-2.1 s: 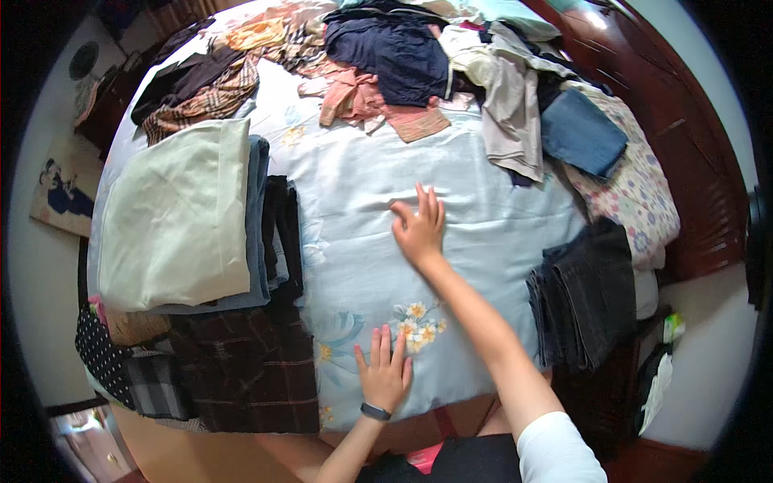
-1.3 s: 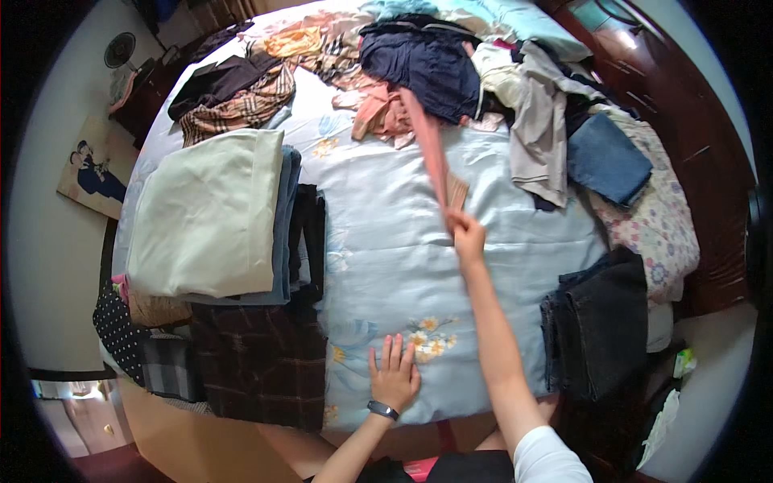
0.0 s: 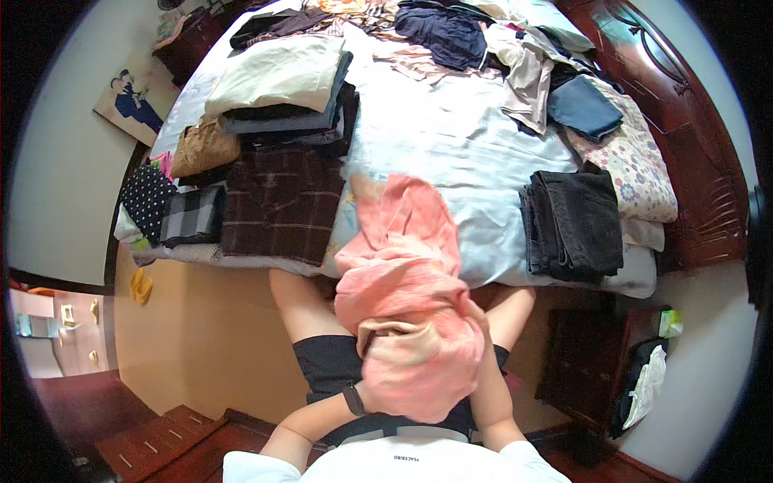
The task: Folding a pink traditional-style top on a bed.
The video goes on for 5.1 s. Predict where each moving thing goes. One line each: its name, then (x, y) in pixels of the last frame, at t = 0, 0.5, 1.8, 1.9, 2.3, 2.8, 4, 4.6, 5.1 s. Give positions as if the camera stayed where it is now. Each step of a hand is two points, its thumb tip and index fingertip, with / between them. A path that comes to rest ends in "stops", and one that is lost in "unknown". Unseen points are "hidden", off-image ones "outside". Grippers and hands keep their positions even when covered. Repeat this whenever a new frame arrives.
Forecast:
pink traditional-style top: (408, 296) (417, 277) (426, 246) (426, 270) (409, 315) (419, 320) (397, 372) (430, 426) (427, 288)
left hand: (433, 397)/(445, 373) (338, 251)/(342, 235) (288, 165)/(307, 150) (318, 179)/(321, 182) (325, 251)/(328, 254) (342, 299)/(355, 299) (273, 420)/(312, 403) (246, 435)/(243, 414) (216, 210)/(228, 205)
right hand: (464, 290)/(425, 282) (495, 219)/(483, 212) (568, 209)/(556, 161) (564, 229)/(550, 184) (495, 304)/(479, 283) (502, 299)/(487, 289) (508, 269)/(497, 261) (558, 432)/(535, 418) (633, 204)/(624, 194)

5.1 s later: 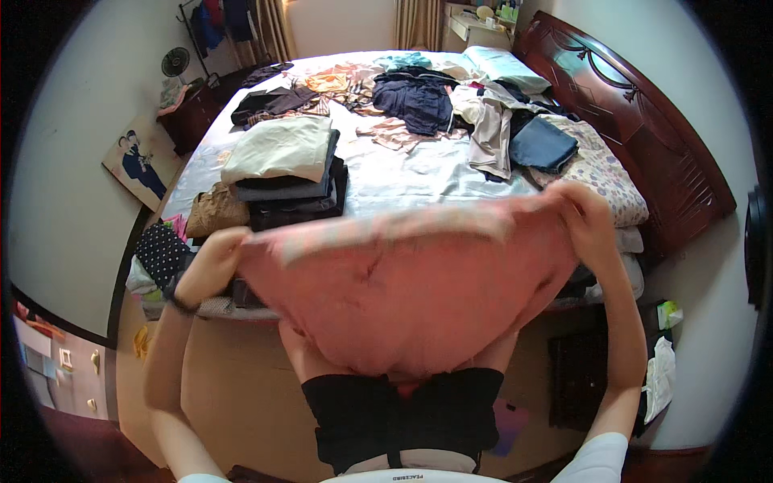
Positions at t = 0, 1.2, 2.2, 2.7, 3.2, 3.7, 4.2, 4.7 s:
pink traditional-style top: (405, 290) (389, 293) (392, 304) (399, 110) (433, 138) (424, 253) stops
left hand: (241, 253)/(251, 250) (312, 378)/(311, 374) (310, 388)/(313, 387) outside (303, 139)/(311, 128) (351, 339)/(354, 328) (318, 432)/(322, 434) (323, 397)/(328, 398)
right hand: (563, 203)/(554, 198) (492, 344)/(489, 340) (500, 363)/(494, 358) (576, 55)/(572, 52) (552, 179)/(543, 173) (507, 323)/(508, 312) (475, 430)/(470, 434) (502, 412)/(496, 415)

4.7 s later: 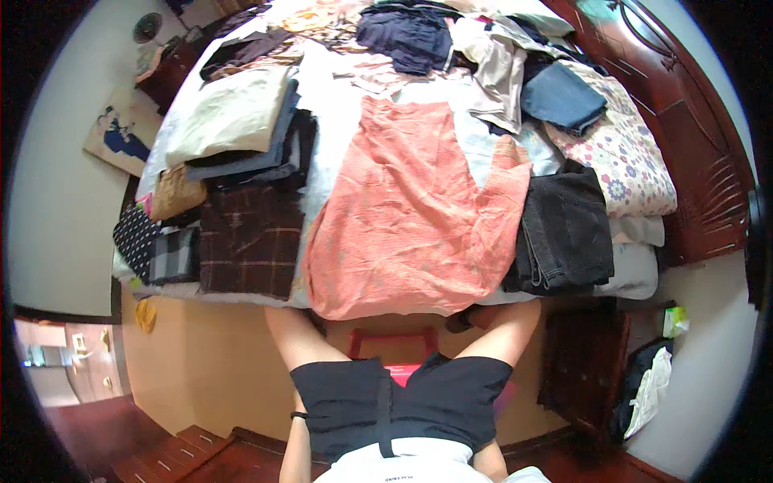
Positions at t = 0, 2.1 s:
right hand: (487, 392)/(482, 393) (479, 314)/(473, 307)

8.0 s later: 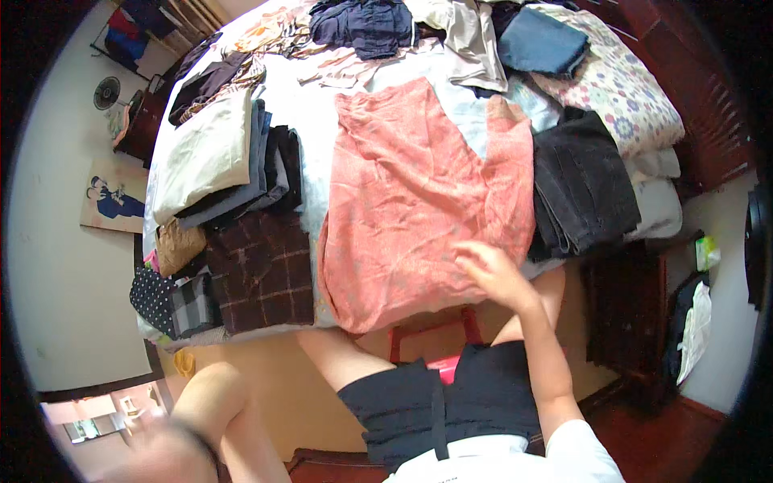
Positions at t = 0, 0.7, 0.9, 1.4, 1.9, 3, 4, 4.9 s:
pink traditional-style top: (411, 208) (439, 215) (440, 214) (413, 189) (410, 191) (409, 195) (407, 202) (417, 192)
left hand: (112, 418)/(90, 377) (411, 159)/(401, 129) (412, 142)/(412, 128) (316, 113)/(305, 107) (302, 127)/(295, 119) (324, 291)/(321, 289) (307, 252)/(298, 246) (423, 286)/(426, 280)
right hand: (458, 260)/(453, 244) (425, 106)/(441, 103) (442, 100)/(448, 100) (466, 86)/(474, 89) (485, 79)/(488, 85) (513, 260)/(517, 262) (519, 286)/(535, 263) (468, 272)/(449, 267)

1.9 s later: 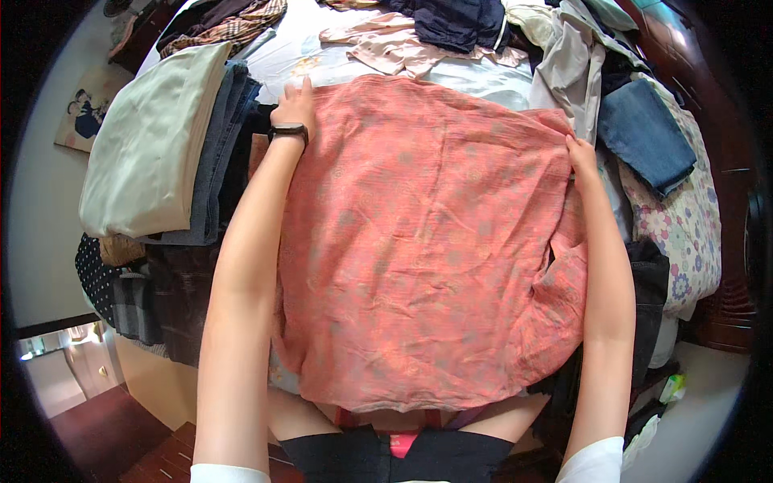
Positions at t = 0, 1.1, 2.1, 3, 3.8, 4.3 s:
pink traditional-style top: (420, 235) (418, 247) (417, 273) (440, 288) (438, 270) (428, 269)
left hand: (306, 103)/(301, 89) (284, 343)/(280, 333) (270, 303)/(260, 287) (408, 413)/(414, 410) (385, 343)/(376, 315) (305, 337)/(289, 304)
right hand: (562, 133)/(560, 138) (506, 365)/(509, 362) (500, 388)/(526, 372) (461, 396)/(440, 371) (540, 379)/(555, 361) (499, 356)/(504, 338)

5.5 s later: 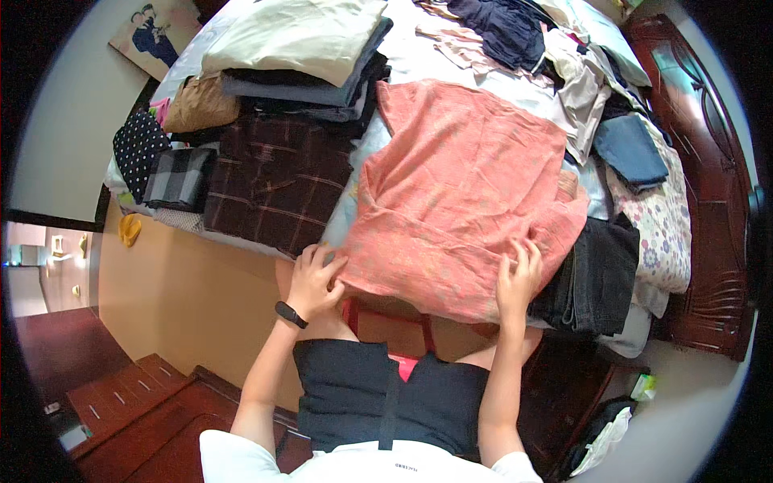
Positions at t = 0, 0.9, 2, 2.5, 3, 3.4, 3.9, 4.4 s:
pink traditional-style top: (459, 203) (437, 190) (455, 198) (464, 200) (447, 197) (471, 201) (456, 198) (448, 198)
left hand: (339, 276)/(346, 255) (366, 245)/(358, 247) (327, 233)/(326, 211) (462, 290)/(471, 265) (475, 262)/(480, 214) (498, 252)/(503, 237) (352, 217)/(371, 226) (416, 245)/(414, 225)
right hand: (506, 254)/(513, 240) (409, 73)/(403, 79) (503, 292)/(519, 287) (533, 244)/(545, 240) (464, 301)/(465, 294) (410, 308)/(411, 293) (500, 268)/(508, 257) (496, 273)/(504, 263)

